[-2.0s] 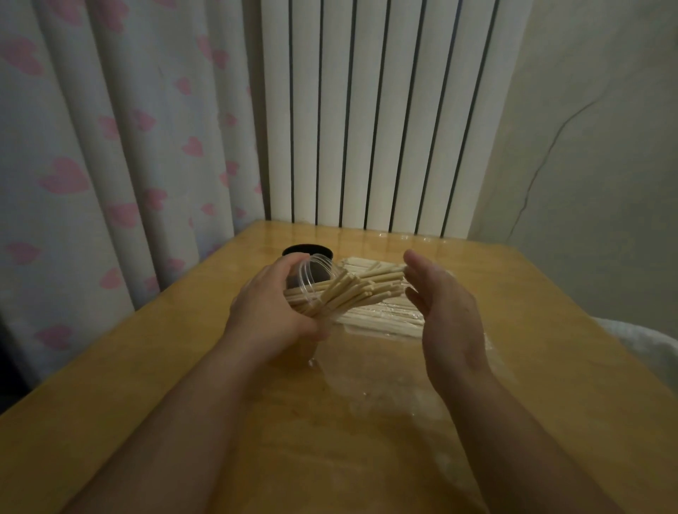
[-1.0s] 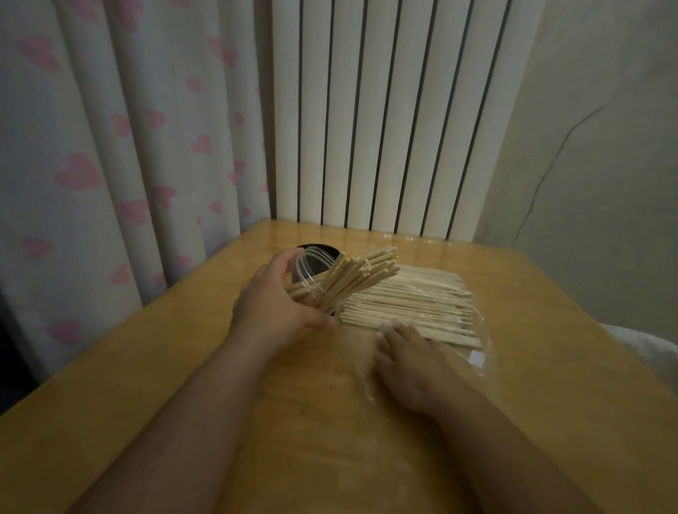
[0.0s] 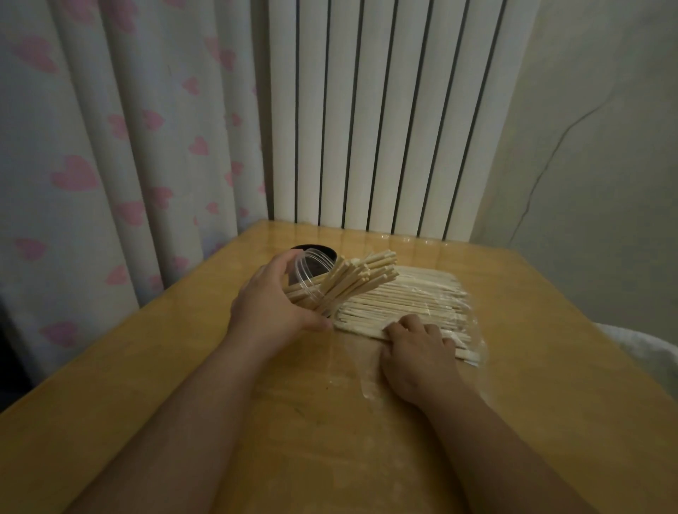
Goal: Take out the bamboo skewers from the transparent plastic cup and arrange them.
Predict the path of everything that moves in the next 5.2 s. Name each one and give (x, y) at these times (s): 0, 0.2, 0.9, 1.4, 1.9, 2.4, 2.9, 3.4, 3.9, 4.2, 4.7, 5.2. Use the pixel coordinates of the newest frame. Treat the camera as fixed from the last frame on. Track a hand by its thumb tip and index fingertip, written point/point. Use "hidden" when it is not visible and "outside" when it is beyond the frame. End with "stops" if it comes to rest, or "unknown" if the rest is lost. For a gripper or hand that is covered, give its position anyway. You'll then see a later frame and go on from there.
clear plastic cup of bamboo skewers: (306, 286) (306, 285) (306, 286) (306, 286) (304, 286) (307, 287) (310, 295) (314, 301) (312, 300) (306, 288) (302, 286) (301, 285)
small bunch of bamboo skewers: (408, 339) (407, 342) (408, 345) (410, 353) (418, 346) (445, 308) (462, 292) (398, 298) (358, 299) hidden hidden hidden
left hand: (336, 323)/(302, 244) (335, 323)/(302, 244) (337, 322)/(302, 244) (335, 324)/(304, 245) (335, 322)/(301, 243) (335, 328)/(308, 247) (335, 342)/(322, 255) (336, 349)/(332, 259) (335, 344)/(327, 256) (335, 334)/(310, 249) (333, 319)/(297, 243) (332, 318)/(294, 244)
right hand: (384, 339)/(385, 326) (382, 335)/(384, 327) (381, 335)/(383, 329) (375, 350)/(379, 335) (389, 334)/(395, 336) (416, 277)/(421, 307) (448, 257)/(426, 270) (389, 273)/(378, 276) (423, 266)/(400, 250) (421, 298)/(412, 291) (377, 345)/(368, 321) (383, 341)/(384, 321)

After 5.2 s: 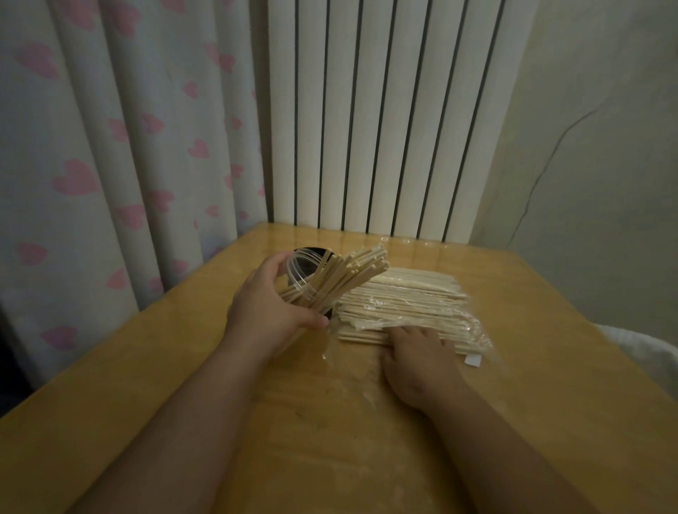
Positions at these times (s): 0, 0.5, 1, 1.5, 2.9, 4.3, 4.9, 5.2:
clear plastic cup of bamboo skewers: (301, 288) (301, 289) (302, 289) (302, 289) (301, 289) (309, 305) stops
small bunch of bamboo skewers: (405, 340) (404, 342) (403, 345) (407, 347) (424, 338) (443, 294) (370, 299) (361, 298)
left hand: (332, 321)/(294, 247) (333, 321)/(294, 248) (334, 323)/(296, 248) (333, 323)/(295, 247) (329, 320)/(291, 248) (328, 351)/(324, 262) stops
right hand: (383, 344)/(384, 323) (384, 345)/(388, 330) (383, 342)/(387, 329) (385, 340)/(381, 340) (386, 318)/(398, 327) (450, 264)/(416, 284) (436, 279)/(408, 272) (432, 280)/(407, 259)

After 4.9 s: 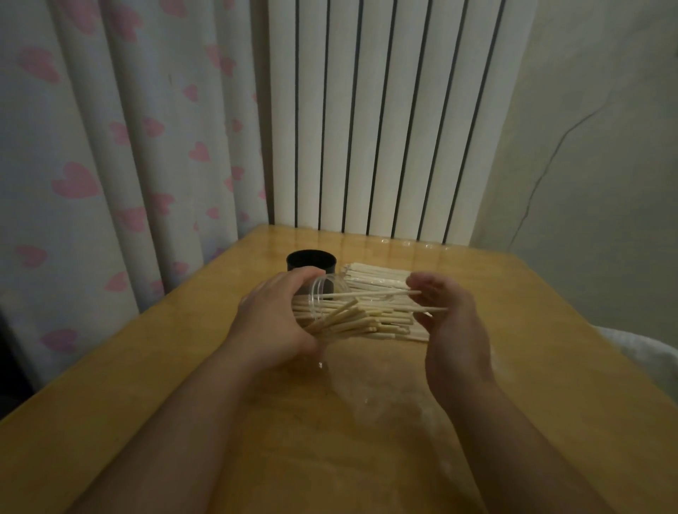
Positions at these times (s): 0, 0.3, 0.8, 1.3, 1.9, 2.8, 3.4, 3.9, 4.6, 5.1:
clear plastic cup of bamboo skewers: (309, 307) (309, 307) (306, 300) (299, 293) (301, 293) (302, 293) (301, 293) (299, 293) (301, 296) (307, 308)
small bunch of bamboo skewers: hidden hidden hidden (404, 335) (405, 343) (407, 353) (412, 366) (424, 337) (436, 301) (447, 298)
left hand: (326, 356)/(325, 266) (327, 357)/(325, 266) (326, 347)/(315, 259) (329, 330)/(298, 249) (329, 330)/(299, 250) (330, 331)/(299, 249) (330, 331)/(300, 249) (324, 333)/(296, 250) (322, 345)/(309, 257) (323, 357)/(326, 267)
right hand: (435, 281)/(407, 274) (430, 283)/(406, 262) (440, 287)/(414, 281) (387, 346)/(371, 329) (382, 344)/(384, 329) (381, 345)/(378, 344) (383, 356)/(385, 351) (388, 334)/(412, 342) (418, 277)/(413, 279) (434, 265)/(410, 290)

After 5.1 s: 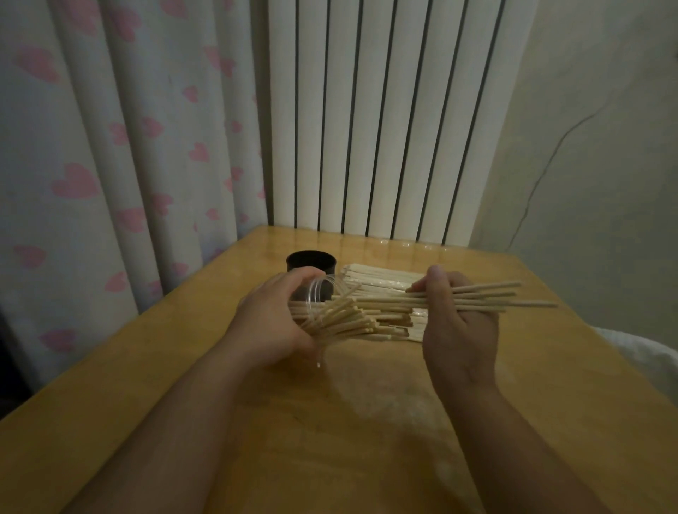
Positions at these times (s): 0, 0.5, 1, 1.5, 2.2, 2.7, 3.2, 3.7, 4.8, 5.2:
clear plastic cup of bamboo skewers: (307, 308) (308, 308) (306, 307) (300, 295) (299, 294) (299, 295) (300, 294) (299, 294) (303, 306) (307, 308)
small bunch of bamboo skewers: (447, 299) (387, 306) (354, 307) hidden hidden hidden hidden hidden hidden hidden
small bunch of bamboo skewers: hidden hidden hidden hidden (401, 339) (403, 344) (411, 365) (429, 348) (458, 289) (405, 301)
left hand: (324, 358)/(327, 268) (325, 361)/(327, 268) (326, 357)/(323, 265) (323, 338)/(301, 255) (323, 335)/(297, 253) (326, 337)/(299, 253) (324, 336)/(298, 254) (321, 334)/(297, 253) (323, 359)/(324, 268) (324, 363)/(328, 271)
right hand: (434, 266)/(410, 291) (417, 287)/(394, 283) (407, 281)/(377, 271) (403, 327)/(394, 331) (382, 345)/(385, 324) (385, 345)/(386, 337) (387, 353)/(378, 347) (381, 333)/(401, 346) (433, 261)/(419, 272) (387, 280)/(377, 292)

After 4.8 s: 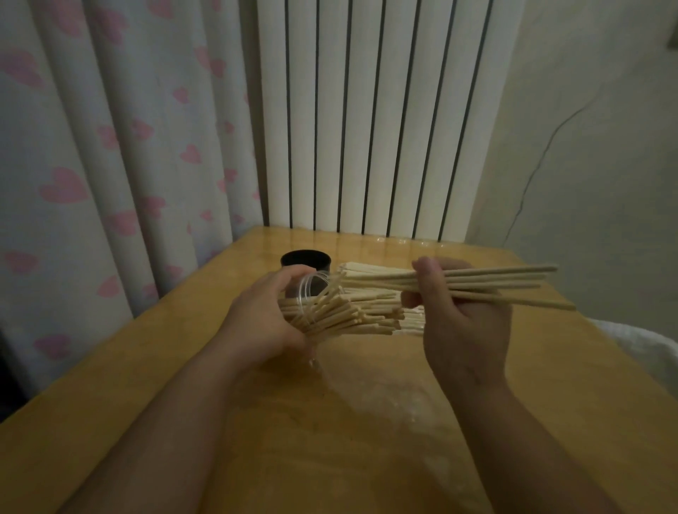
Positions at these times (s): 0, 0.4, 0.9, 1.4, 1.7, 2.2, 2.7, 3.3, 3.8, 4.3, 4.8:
clear plastic cup of bamboo skewers: (298, 305) (302, 308) (300, 306) (299, 302) (294, 293) (292, 292) (293, 290) (290, 289) (290, 290) (289, 292) (297, 297)
small bunch of bamboo skewers: (450, 284) (399, 297) (356, 302) hidden hidden hidden hidden hidden hidden hidden hidden
small bunch of bamboo skewers: hidden hidden hidden hidden hidden (398, 327) (397, 327) (397, 339) (407, 344) (412, 318) (440, 285)
left hand: (318, 358)/(318, 266) (320, 362)/(322, 269) (318, 361)/(319, 266) (317, 354)/(314, 263) (319, 329)/(290, 251) (320, 326)/(288, 250) (321, 324)/(286, 251) (321, 323)/(284, 249) (323, 323)/(286, 249) (316, 326)/(284, 253) (325, 343)/(305, 258)
right hand: (425, 257)/(411, 268) (380, 277)/(370, 289) (410, 265)/(394, 258) (416, 272)/(396, 261) (397, 313)/(389, 326) (378, 345)/(381, 317) (380, 335)/(380, 322) (374, 336)/(380, 338) (392, 356)/(390, 363) (378, 313)/(399, 330) (423, 260)/(412, 271)

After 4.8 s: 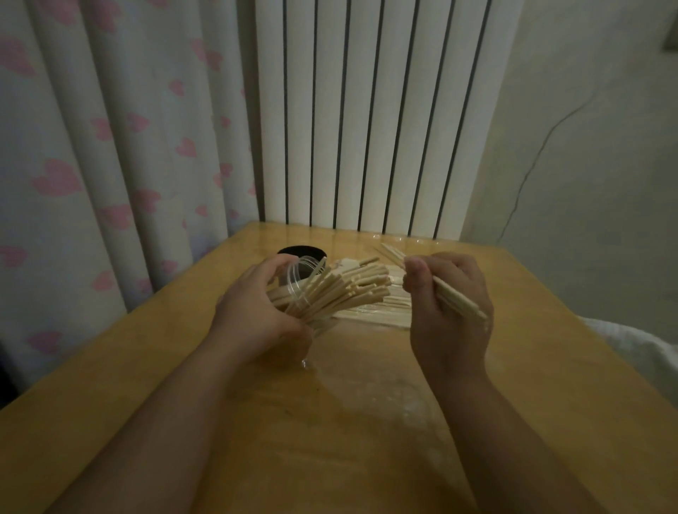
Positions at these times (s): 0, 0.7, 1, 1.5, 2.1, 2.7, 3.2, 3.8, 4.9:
small bunch of bamboo skewers: (434, 282) (374, 286) (358, 285) hidden hidden hidden hidden hidden hidden
small bunch of bamboo skewers: hidden hidden hidden hidden (392, 320) (392, 320) (392, 326) (395, 334) (400, 330)
left hand: (320, 339)/(301, 254) (314, 348)/(312, 262) (313, 347)/(312, 260) (316, 340)/(302, 254) (315, 319)/(282, 244) stops
right hand: (418, 257)/(407, 268) (377, 264)/(361, 271) (392, 271)/(381, 252) (413, 266)/(394, 255) (373, 337)/(363, 316) (372, 330)/(368, 318) (371, 329)/(367, 320) (367, 327)/(368, 326) (384, 338)/(373, 330)

